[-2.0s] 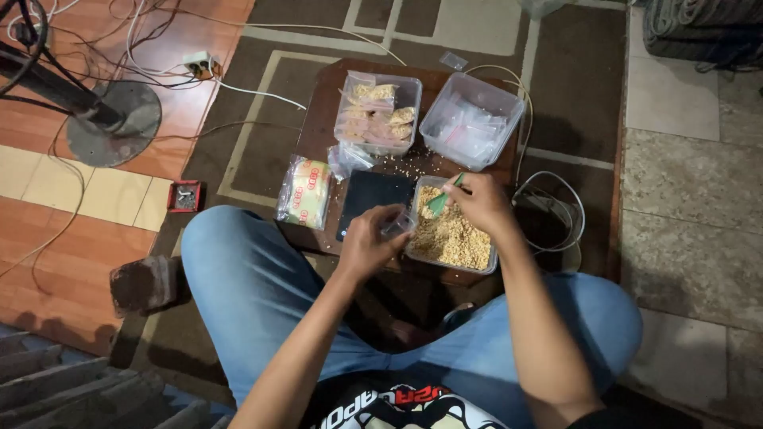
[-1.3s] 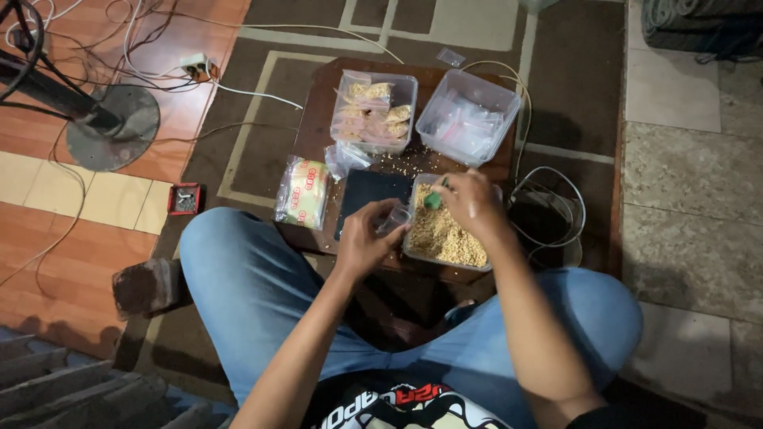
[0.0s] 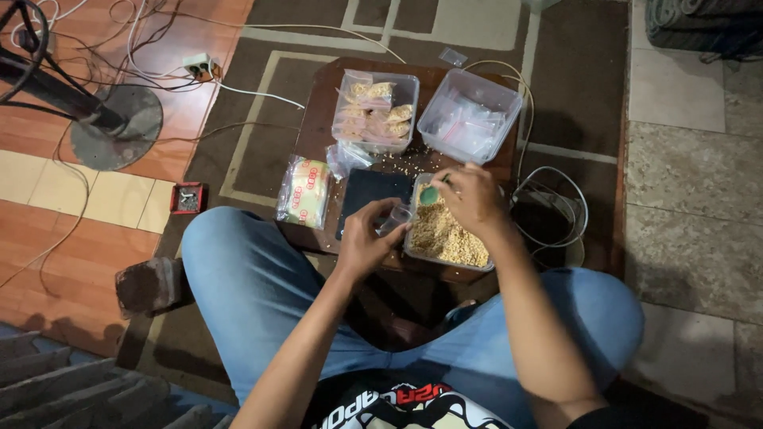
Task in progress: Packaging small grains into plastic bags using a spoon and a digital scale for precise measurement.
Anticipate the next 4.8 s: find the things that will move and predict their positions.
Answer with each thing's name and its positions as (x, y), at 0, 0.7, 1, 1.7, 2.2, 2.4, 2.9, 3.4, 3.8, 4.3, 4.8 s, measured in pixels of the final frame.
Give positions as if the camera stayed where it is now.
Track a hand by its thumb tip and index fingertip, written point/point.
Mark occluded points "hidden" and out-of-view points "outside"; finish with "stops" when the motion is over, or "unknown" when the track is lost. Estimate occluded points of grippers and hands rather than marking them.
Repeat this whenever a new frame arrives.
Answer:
green plastic spoon: (432, 194) (436, 195) (411, 216) (440, 199) (417, 205) (417, 203) (438, 203) (419, 204) (436, 193) (440, 198) (410, 214)
right hand: (436, 186)/(437, 187) (447, 188)/(441, 194) (415, 205)/(411, 206) (446, 192)/(443, 190) (423, 192)/(415, 194) (429, 195)/(422, 193) (448, 198)/(446, 207) (428, 196)/(423, 201) (440, 183)/(439, 183) (447, 190)/(444, 190) (417, 205)/(415, 208)

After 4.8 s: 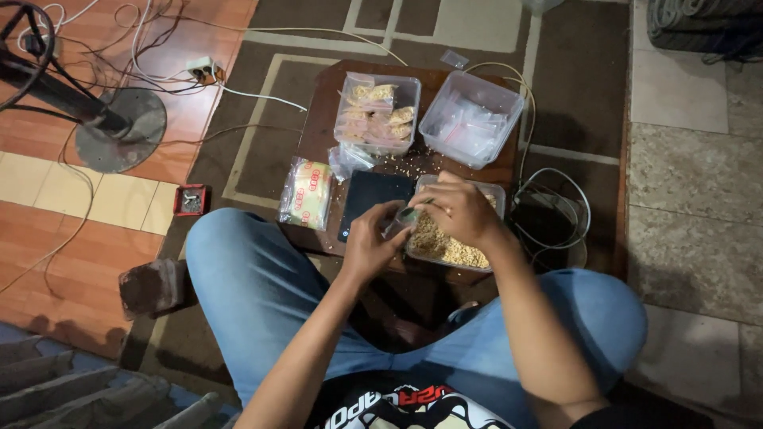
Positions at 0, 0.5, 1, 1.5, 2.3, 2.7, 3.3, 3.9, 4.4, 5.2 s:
green plastic spoon: (410, 214) (428, 211) (442, 194) (418, 205) (439, 199) (419, 204) (428, 209) (437, 195) (432, 191) (439, 198)
right hand: (418, 206)/(416, 209) (434, 204)/(437, 213) (453, 186)/(446, 193) (427, 195)/(423, 196) (448, 190)/(443, 191) (425, 196)/(420, 195) (432, 203)/(435, 207) (447, 187)/(442, 188) (441, 179)/(440, 179) (448, 189)/(443, 189)

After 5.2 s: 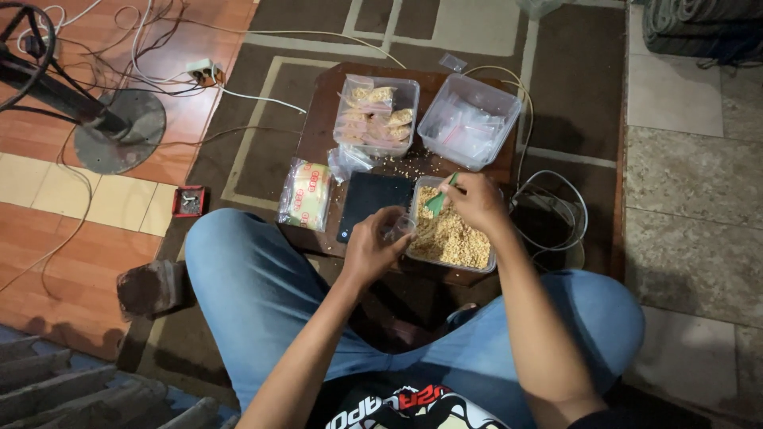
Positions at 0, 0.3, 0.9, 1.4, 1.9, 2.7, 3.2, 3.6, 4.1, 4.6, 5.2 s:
green plastic spoon: (439, 200) (425, 203) (428, 211) (436, 197) (437, 192) (438, 197) (413, 195) (418, 190) stops
small clear zip bag: (399, 226) (401, 228) (399, 227) (400, 227) (399, 225) (400, 228) (394, 220) (377, 198) (386, 203) stops
left hand: (413, 239)/(402, 212) (416, 240)/(404, 214) (413, 236)/(400, 211) (414, 240)/(402, 213) (414, 232)/(401, 210) (415, 238)/(403, 213) (408, 229)/(396, 202) (385, 210)/(377, 186) (395, 221)/(388, 190) (395, 214)/(389, 178) (393, 222)/(393, 183)
right hand: (447, 192)/(442, 191) (438, 194)/(430, 194) (433, 206)/(436, 214) (447, 189)/(440, 196) (443, 187)/(440, 183) (451, 187)/(445, 199) (432, 190)/(423, 190) (427, 187)/(422, 187) (431, 188)/(425, 185) stops

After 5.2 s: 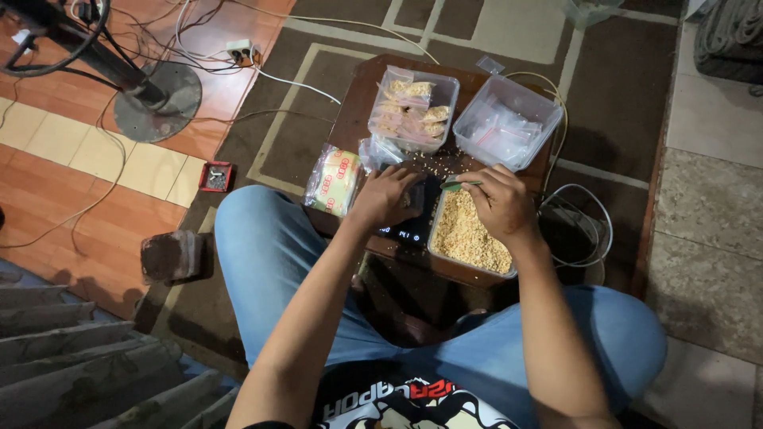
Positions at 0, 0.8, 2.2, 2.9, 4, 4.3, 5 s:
green plastic spoon: (455, 186) (469, 193) (471, 196) (475, 185) (458, 206) (471, 198) (464, 179)
small clear zip bag: (409, 198) (420, 202) (417, 209) (415, 202) (407, 189) (415, 196) (425, 200)
left hand: (417, 217)/(422, 177) (416, 212)/(426, 192) (430, 221)/(419, 197) (432, 209)/(414, 174) (421, 196)/(406, 154) (428, 210)/(417, 166) (437, 209)/(425, 159)
right hand: (467, 182)/(459, 179) (478, 187)/(472, 183) (480, 188)/(474, 198) (484, 177)/(476, 183) (468, 202)/(465, 205) (481, 191)/(476, 197) (478, 171)/(473, 173)

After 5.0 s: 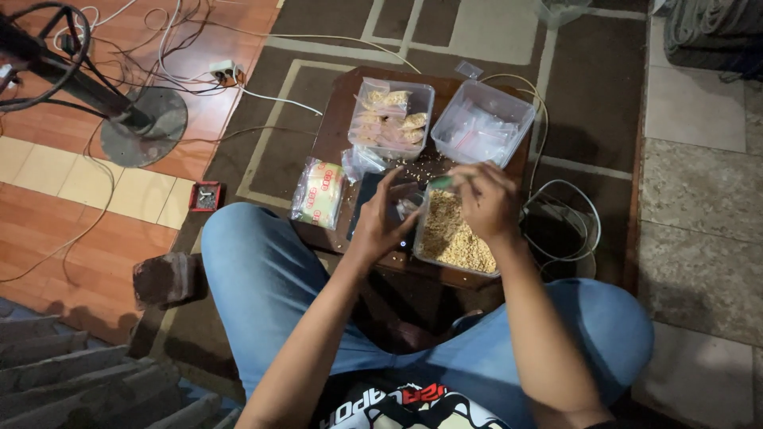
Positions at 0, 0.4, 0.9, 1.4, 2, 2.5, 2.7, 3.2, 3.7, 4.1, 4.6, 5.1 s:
green plastic spoon: (444, 182) (446, 206) (441, 190) (446, 183) (440, 187) (441, 188) (442, 187) (448, 207) (452, 207) (443, 191) (438, 186) (432, 189)
small clear zip bag: (405, 206) (405, 204) (414, 209) (393, 192) (401, 198) (402, 197) (403, 199) (402, 199) (405, 208) (410, 208) (402, 194) (408, 196)
left hand: (419, 214)/(402, 166) (417, 215)/(400, 166) (424, 217)/(411, 169) (397, 209)/(397, 163) (409, 214)/(405, 166) (408, 215)/(408, 168) (409, 217)/(411, 170) (404, 210)/(403, 170) (411, 216)/(407, 171) (415, 220)/(414, 173) (400, 204)/(402, 168) (404, 210)/(406, 183)
right hand: (456, 173)/(452, 175) (451, 201)/(456, 208) (453, 179)/(447, 177) (455, 175)/(449, 174) (448, 181)/(443, 178) (449, 179)/(442, 177) (453, 178)/(446, 177) (454, 200)/(454, 206) (457, 197)/(456, 201) (450, 180)/(446, 183) (451, 178)/(443, 177) (444, 181)/(437, 179)

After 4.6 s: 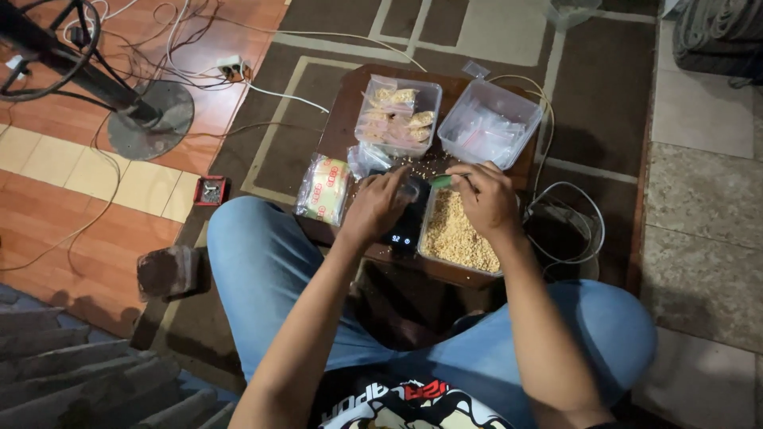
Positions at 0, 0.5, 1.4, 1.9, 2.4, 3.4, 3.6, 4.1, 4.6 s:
green plastic spoon: (445, 181) (439, 184) (442, 184) (461, 201) (442, 175) stops
small clear zip bag: (407, 191) (412, 193) (416, 196) (399, 196) (391, 254) (383, 271) (384, 268) (383, 295) (381, 312)
left hand: (404, 201)/(408, 164) (407, 206)/(410, 180) (419, 212)/(421, 181) (405, 202)/(401, 179) (399, 253)/(385, 254) (375, 270)/(374, 270) (377, 269)/(378, 268) (382, 295)/(368, 298) (366, 318)/(347, 319)
right hand: (456, 175)/(448, 174) (449, 178)/(442, 175) (452, 177)/(445, 174) (465, 187)/(478, 205) (427, 239)/(426, 218) (406, 272)/(405, 269) (397, 271)/(401, 266) (389, 290)/(405, 293) (396, 324)/(408, 328)

